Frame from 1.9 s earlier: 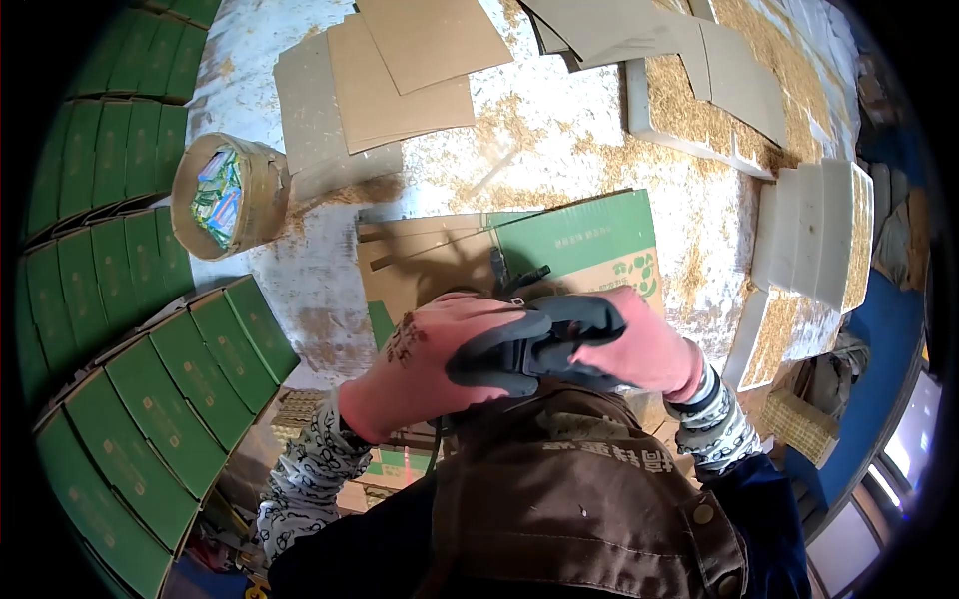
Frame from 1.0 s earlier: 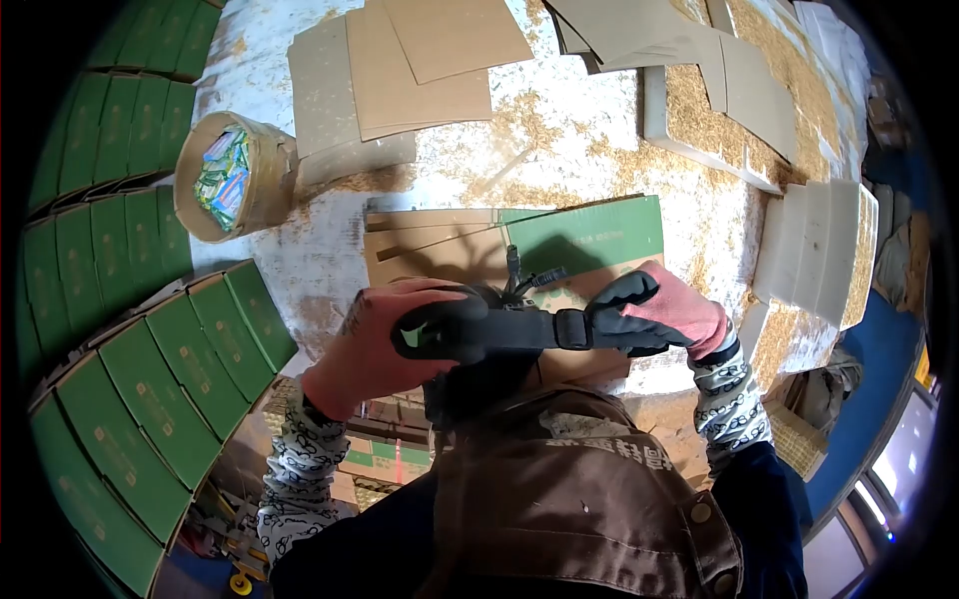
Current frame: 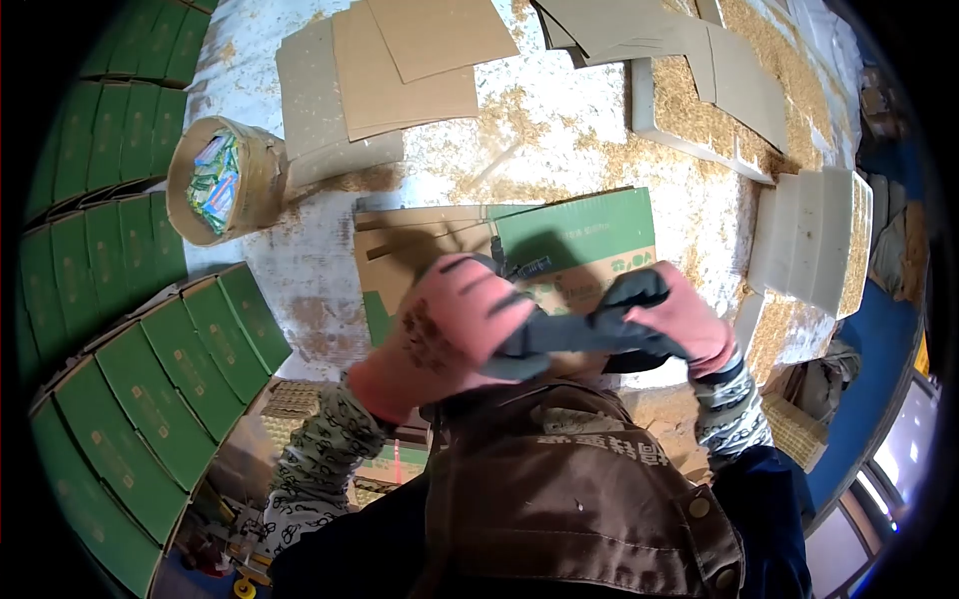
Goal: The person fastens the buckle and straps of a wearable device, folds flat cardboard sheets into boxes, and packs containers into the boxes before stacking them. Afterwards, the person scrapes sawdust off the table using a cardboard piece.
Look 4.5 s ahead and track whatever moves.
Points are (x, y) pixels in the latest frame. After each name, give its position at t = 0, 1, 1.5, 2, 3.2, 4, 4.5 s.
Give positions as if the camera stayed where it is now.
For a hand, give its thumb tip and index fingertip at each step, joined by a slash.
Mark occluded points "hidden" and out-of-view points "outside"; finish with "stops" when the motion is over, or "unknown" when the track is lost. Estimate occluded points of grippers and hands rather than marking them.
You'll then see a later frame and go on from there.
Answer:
black waist pouch with buckle strap: (509, 347) (476, 379) (463, 357) (459, 349) (450, 374) (448, 374) (425, 419)
left hand: (529, 366)/(524, 306) (473, 372)/(491, 283) (458, 421)/(479, 342) (457, 462)/(476, 394) (406, 511)/(407, 436) (415, 553)/(429, 506) (435, 557)/(448, 487)
right hand: (613, 317)/(612, 303) (536, 363)/(509, 298) (561, 394)/(516, 334) (514, 438)/(510, 359) (516, 409)/(509, 377) (525, 411)/(521, 368) (483, 505)/(459, 410)

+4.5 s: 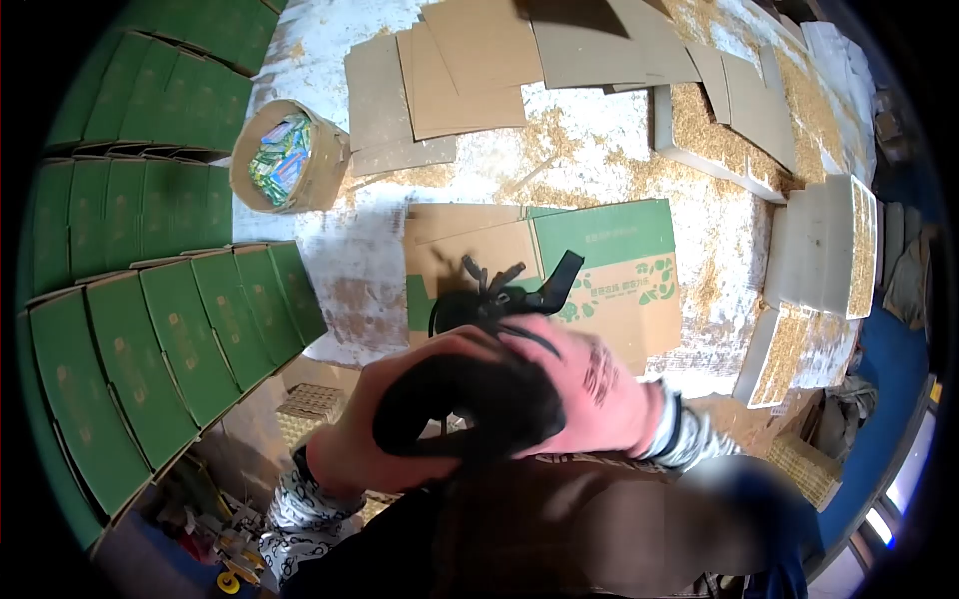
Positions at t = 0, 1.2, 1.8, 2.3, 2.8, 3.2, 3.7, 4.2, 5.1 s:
black waist pouch with buckle strap: (479, 317) (458, 593) (444, 590) (418, 570) (390, 547) (367, 527) (427, 510) (508, 477) (563, 456)
left hand: (474, 450)/(498, 366) (428, 579)/(435, 562) outside/(452, 590) (406, 571)/(418, 566) (398, 551)/(417, 557) (364, 525)/(397, 546) (386, 470)/(403, 488) (507, 455)/(516, 450) (526, 460)/(539, 442)
right hand: (516, 435)/(506, 327) outside unknown

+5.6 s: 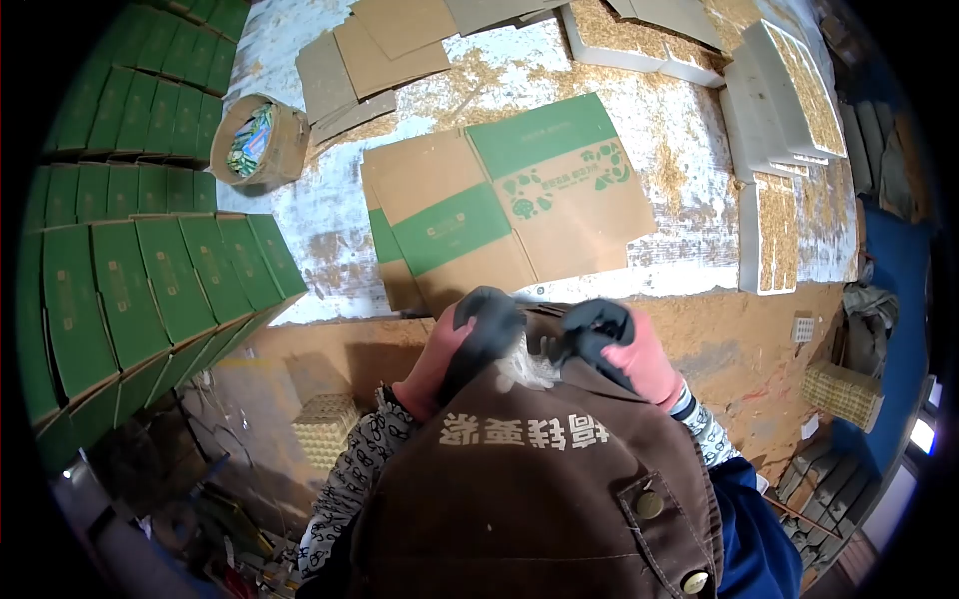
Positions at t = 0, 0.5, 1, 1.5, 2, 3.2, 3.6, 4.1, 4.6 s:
black waist pouch with buckle strap: (539, 314) (551, 324) (550, 320) (564, 315) (565, 326) (532, 340) (550, 346) (515, 347) hidden
left hand: (493, 316)/(505, 309) (510, 332)/(530, 314) (521, 325)/(529, 310) (529, 318)/(533, 313) (545, 308)/(558, 306) (515, 335)/(518, 318) (504, 338)/(505, 318) (495, 344)/(486, 332) (502, 350)/(508, 335)
right hand: (593, 354)/(574, 320) (575, 343)/(580, 318) (588, 340)/(585, 315) (596, 329)/(592, 309) (575, 342)/(576, 320) (566, 394)/(536, 367) (584, 459)/(546, 442) (532, 385)/(523, 365) (502, 369)/(490, 346)

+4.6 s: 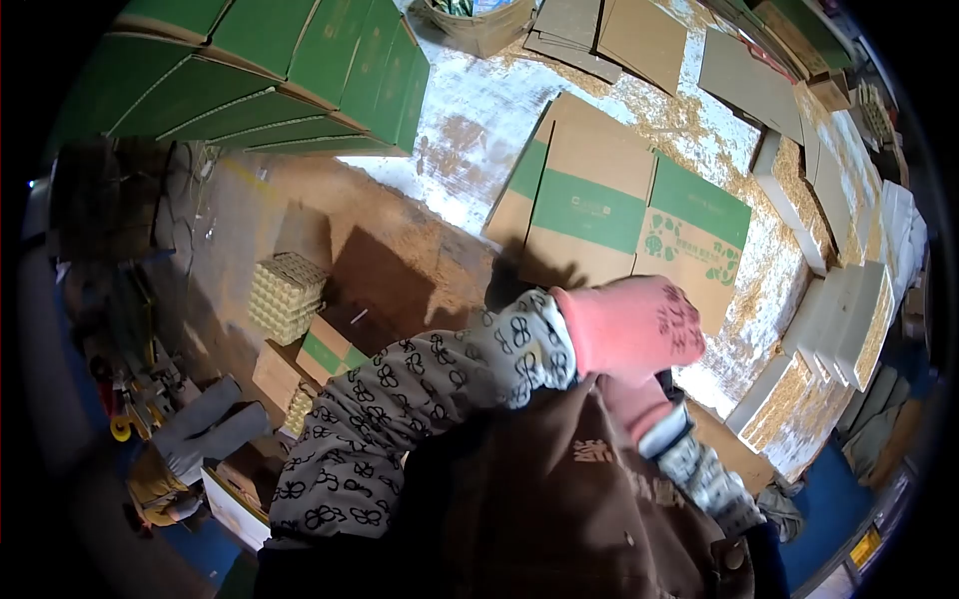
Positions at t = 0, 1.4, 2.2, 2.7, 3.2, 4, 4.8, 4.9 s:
left hand: (650, 356)/(659, 347) (604, 339)/(611, 324) (599, 339)/(604, 333) (582, 338)/(585, 334) (607, 333)/(606, 326) (620, 347)/(624, 356) (641, 397)/(638, 403) (639, 404)/(635, 410)
right hand: (596, 365)/(596, 339) (616, 372)/(623, 358) (644, 365)/(640, 345) (609, 443)/(608, 413) (631, 374)/(635, 330) (703, 409)/(698, 395) (709, 463)/(729, 438) (731, 481)/(758, 459)

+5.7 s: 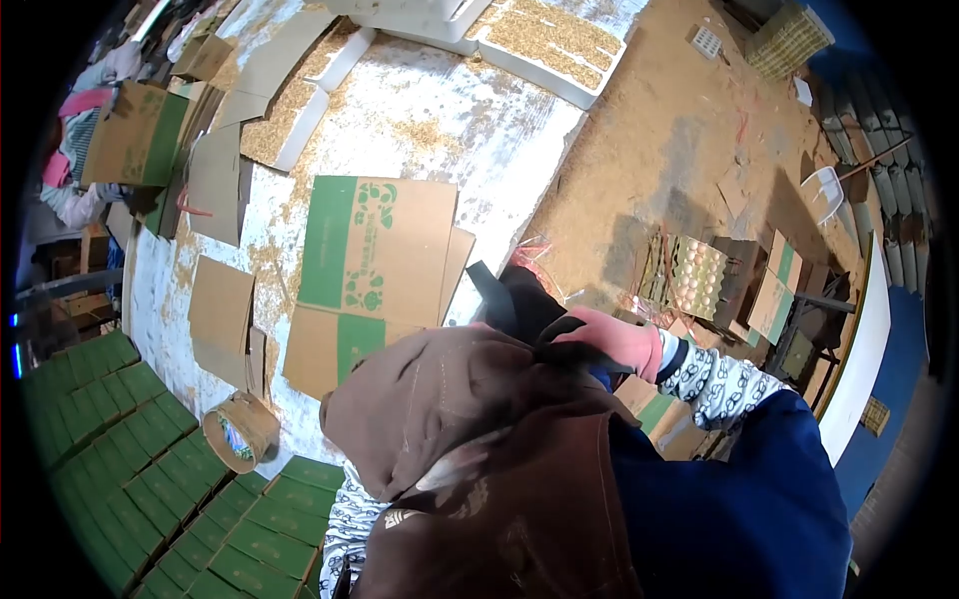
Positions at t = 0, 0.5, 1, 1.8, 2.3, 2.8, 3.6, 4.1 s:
black waist pouch with buckle strap: (509, 307) hidden hidden (437, 402) (478, 374) (480, 364) (475, 394) (442, 419)
left hand: (450, 419)/(489, 398) (441, 533)/(505, 504) (477, 588)/(526, 492) (486, 412)/(484, 387) (516, 430)/(486, 398) (508, 438)/(481, 413) (522, 457)/(494, 429) (500, 450)/(483, 435)
right hand: (564, 375)/(538, 353) (539, 355)/(520, 330) (501, 369)/(482, 332) (458, 386)/(429, 365) (504, 308)/(503, 292) (466, 303)/(477, 290) (473, 404)/(473, 397) (486, 369)/(485, 359)

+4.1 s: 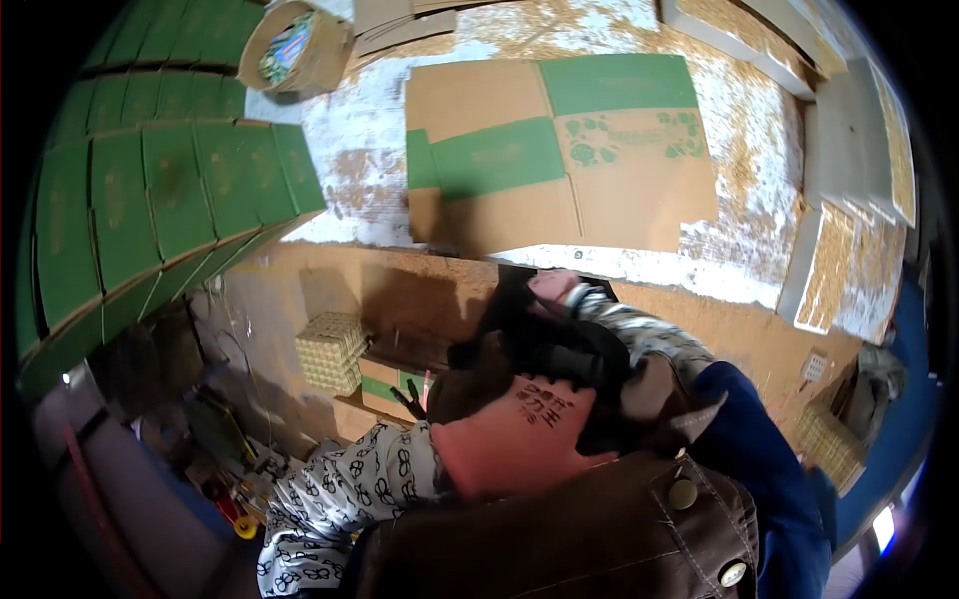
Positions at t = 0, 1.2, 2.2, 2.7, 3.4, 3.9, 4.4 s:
left hand: (603, 455)/(575, 409) (442, 303)/(426, 269) (406, 344)/(407, 313) (416, 321)/(399, 314) (437, 312)/(431, 303) (412, 337)/(425, 346) (415, 326)/(413, 332)
right hand: (531, 301)/(538, 294) (663, 386)/(658, 382) (689, 330)/(688, 330) (513, 357)/(501, 334) (478, 330)/(478, 324) (686, 295)/(685, 307) (696, 320)/(706, 323)

